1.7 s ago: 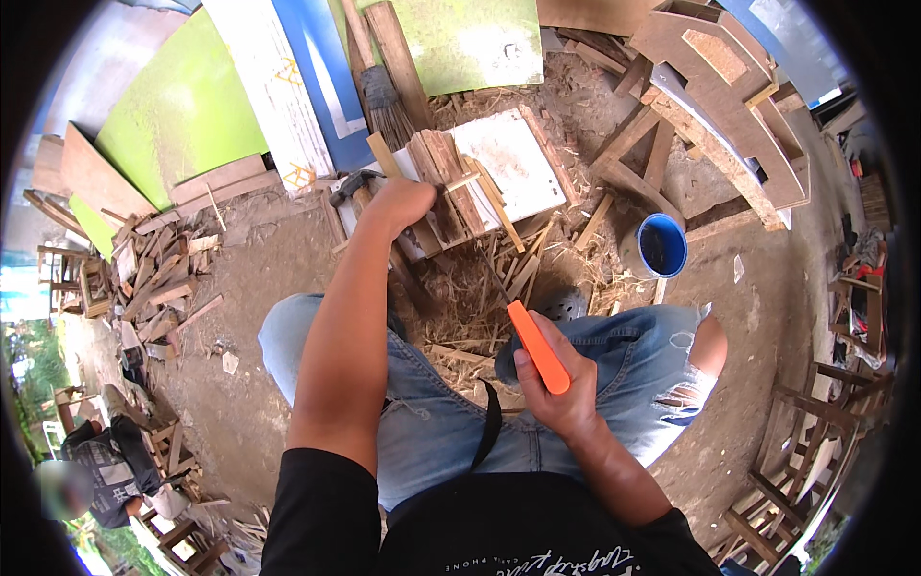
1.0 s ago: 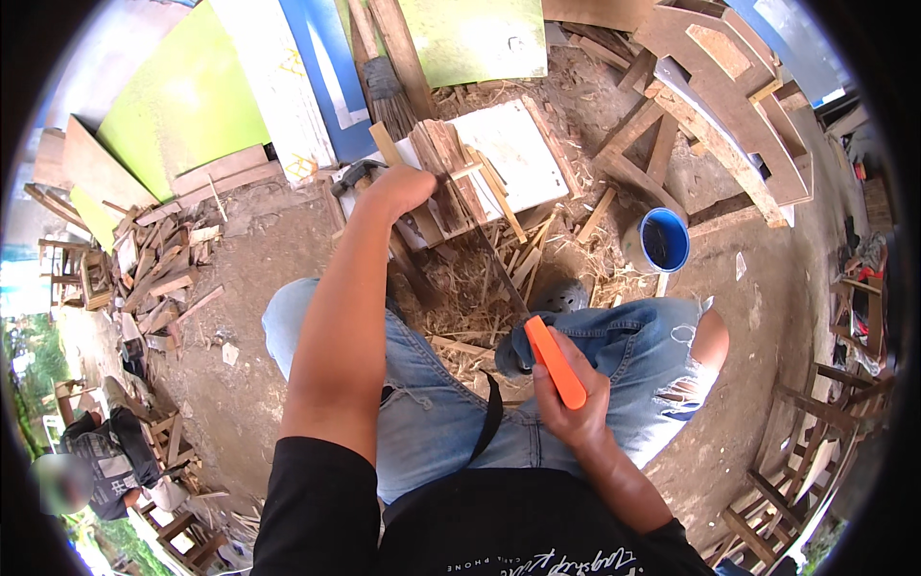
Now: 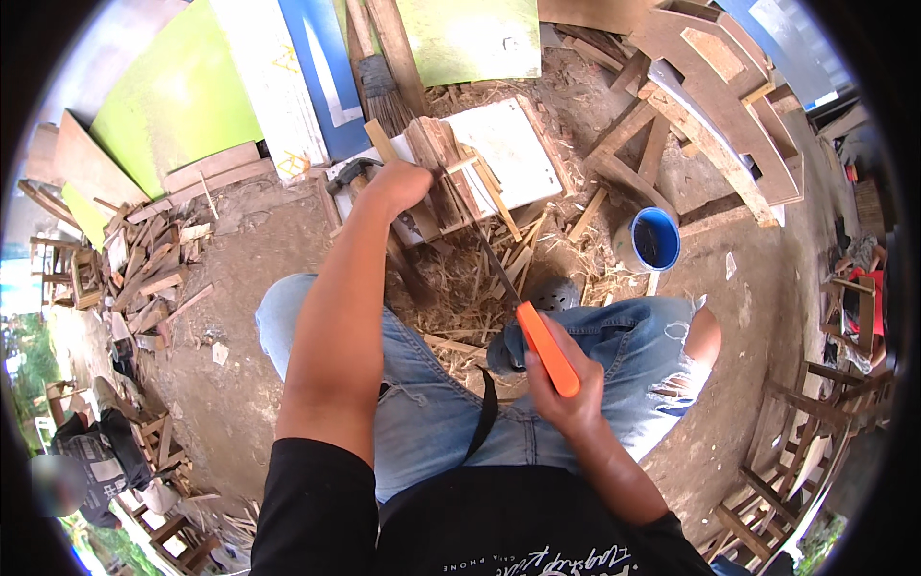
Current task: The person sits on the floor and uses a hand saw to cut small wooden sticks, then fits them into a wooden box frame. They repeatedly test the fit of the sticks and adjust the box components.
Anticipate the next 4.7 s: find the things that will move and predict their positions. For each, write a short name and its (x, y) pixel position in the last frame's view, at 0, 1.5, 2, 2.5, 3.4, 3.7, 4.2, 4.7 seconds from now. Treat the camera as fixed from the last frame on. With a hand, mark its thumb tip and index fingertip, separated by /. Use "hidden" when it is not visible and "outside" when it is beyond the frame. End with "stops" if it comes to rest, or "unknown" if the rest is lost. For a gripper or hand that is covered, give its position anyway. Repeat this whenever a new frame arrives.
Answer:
hand saw with orange handle: (507, 284) (479, 221) (488, 244) (482, 217) (508, 263) (503, 252) (509, 242) (495, 219)
thin pale wooden stick: (446, 170) (443, 176) (443, 169) (444, 173) (447, 173) (445, 164) (437, 125) (427, 123)
left hand: (419, 180)/(414, 188) (425, 188)/(423, 194) (421, 184)/(421, 192) (426, 178)/(421, 187) (420, 186)/(418, 196) (426, 174)/(423, 184) (405, 160)/(405, 162) (405, 132)/(403, 144)
right hand: (529, 352)/(541, 313) (513, 300)/(528, 263) (523, 327)/(537, 289) (527, 298)/(536, 262) (548, 353)/(563, 314) (540, 335)/(553, 296) (545, 333)/(558, 298) (534, 304)/(548, 268)

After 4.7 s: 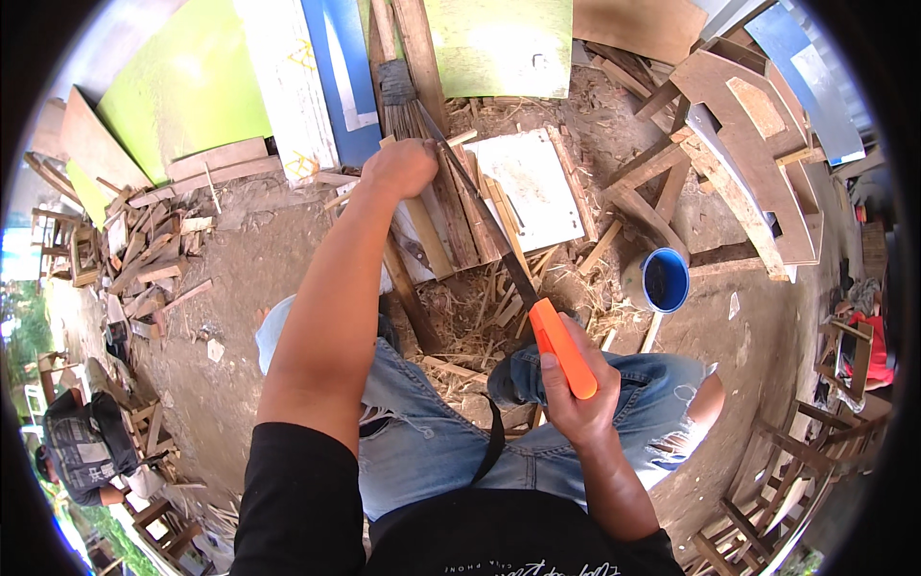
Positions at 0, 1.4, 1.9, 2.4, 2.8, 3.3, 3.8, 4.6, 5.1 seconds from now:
hand saw with orange handle: (514, 265) (513, 270) (513, 270) (515, 272) (501, 248) (500, 246) (521, 284) (522, 284) (516, 293)
thin pale wooden stick: (448, 143) (457, 146) (460, 150) stops
left hand: (424, 151)/(420, 161) (438, 148)/(422, 170) (432, 165)/(426, 173) (434, 171)/(427, 178) (442, 158)/(428, 178) (437, 171)/(432, 179) (440, 171)/(424, 182) (436, 141)/(429, 171) (432, 148)/(423, 176)
right hand: (544, 359)/(563, 321) (548, 362)/(563, 319) (547, 366)/(563, 322) (551, 366)/(566, 323) (525, 335)/(543, 294) (527, 329)/(542, 288) (550, 385)/(570, 344) (551, 394)/(578, 349) (539, 392)/(564, 344)

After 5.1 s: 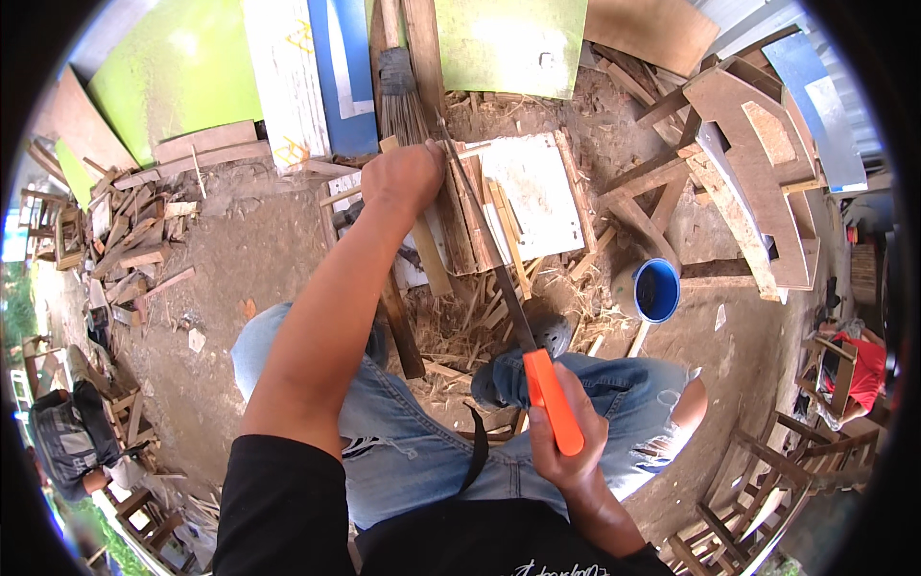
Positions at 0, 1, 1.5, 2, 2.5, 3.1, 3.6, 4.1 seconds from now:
hand saw with orange handle: (514, 305) (492, 241) (510, 280) (515, 296) (512, 300) (523, 298) (520, 320) (525, 311)
thin pale wooden stick: (460, 154) (465, 154) (469, 156) (468, 158) (471, 158) (467, 155) (455, 177) (459, 175)
left hand: (431, 144)/(419, 172) (436, 146)/(421, 173) (437, 150)/(424, 175) (437, 149)/(425, 177) (437, 151)/(426, 176) (438, 144)/(422, 173) (450, 176)/(438, 181) (451, 170)/(434, 179)
right hand: (532, 406)/(560, 360) (512, 335)/(537, 287) (530, 374)/(552, 328) (537, 402)/(560, 358) (533, 409)/(556, 367) (558, 411)/(583, 365) (550, 436)/(579, 393) (545, 421)/(571, 378)

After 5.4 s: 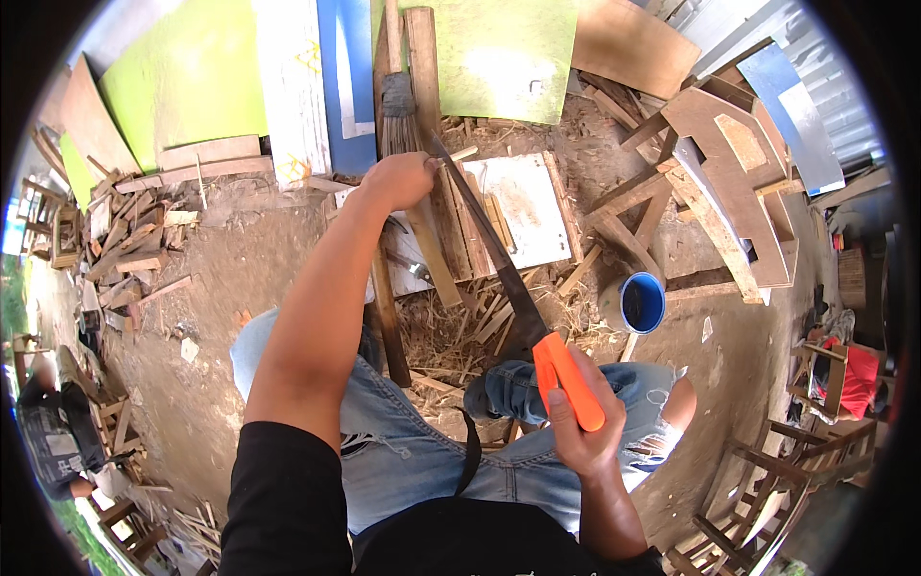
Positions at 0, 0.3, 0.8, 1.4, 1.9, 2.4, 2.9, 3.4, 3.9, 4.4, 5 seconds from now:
hand saw with orange handle: (518, 292) (522, 279) (478, 192) (520, 270) (479, 202) (505, 238) (517, 275) (492, 218) (531, 283) (493, 223) (527, 238)
right hand: (549, 388)/(570, 346) (563, 384)/(582, 339) (496, 254)/(511, 213) (558, 373)/(575, 332) (510, 276)/(526, 235) (544, 323)/(560, 278) (556, 378)/(575, 334) (521, 290)/(535, 251) (576, 390)/(590, 352) (531, 309)/(547, 268) (583, 320)/(590, 282)

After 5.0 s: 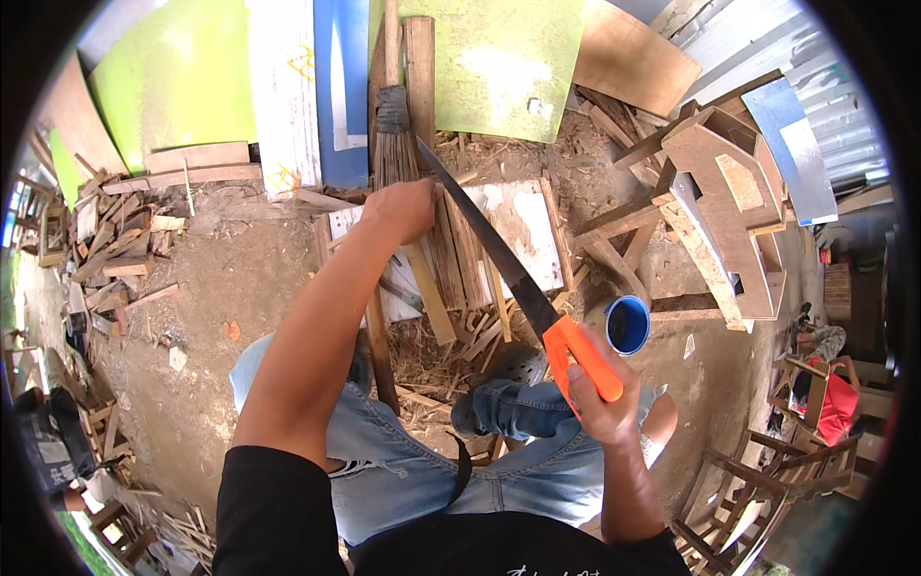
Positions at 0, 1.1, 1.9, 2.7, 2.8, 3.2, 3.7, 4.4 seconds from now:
hand saw with orange handle: (521, 285) (581, 309) (497, 319) (491, 331) (489, 328) (492, 336) (502, 372) (482, 299)
thin pale wooden stick: (443, 184) (448, 252) (449, 230) stops
left hand: (431, 194)/(423, 195) (436, 264)/(439, 276) (446, 226)/(426, 247) (441, 227)/(418, 237) (442, 226)/(419, 235) (435, 228)/(413, 243) (434, 223)/(414, 238) (441, 227)/(427, 238)
right hand: (571, 368)/(580, 330) (592, 438)/(617, 385) (519, 410)/(541, 372) (511, 414)/(530, 378) (511, 414)/(530, 377) (512, 429)/(532, 390) (520, 454)/(541, 417) (501, 388)/(519, 350)

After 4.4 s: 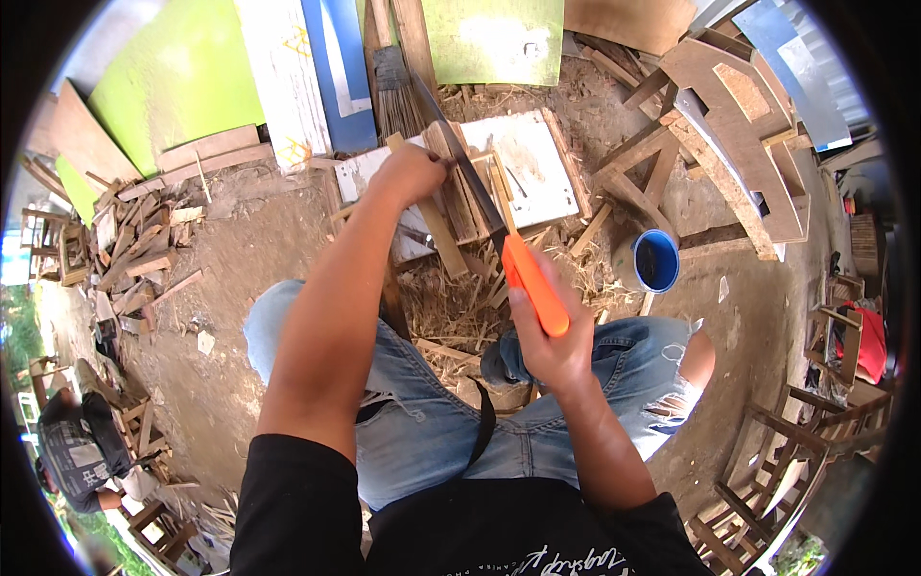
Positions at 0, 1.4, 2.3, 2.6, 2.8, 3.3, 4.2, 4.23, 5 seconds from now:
hand saw with orange handle: (491, 216) (504, 235) (506, 241) (520, 307) (561, 273) (559, 147) (534, 118) stops
thin pale wooden stick: (455, 164) (453, 163) (456, 163) (455, 154) (453, 161) (467, 136) (531, 168) (531, 167) (527, 222)
left hand: (447, 163)/(436, 178) (447, 164)/(438, 175) (444, 166)/(439, 178) (438, 166)/(435, 173) (447, 161)/(437, 178) (463, 154)/(470, 149) (495, 187)/(518, 156) (496, 188)/(517, 156) (509, 231)/(509, 220)
right hand: (521, 310)/(536, 268) (539, 332)/(552, 289) (539, 330)/(555, 286) (547, 385)/(560, 344) (596, 372)/(613, 331) (565, 239)/(553, 193) (550, 178)/(554, 157) (550, 177)/(555, 157) (561, 228)/(553, 227)

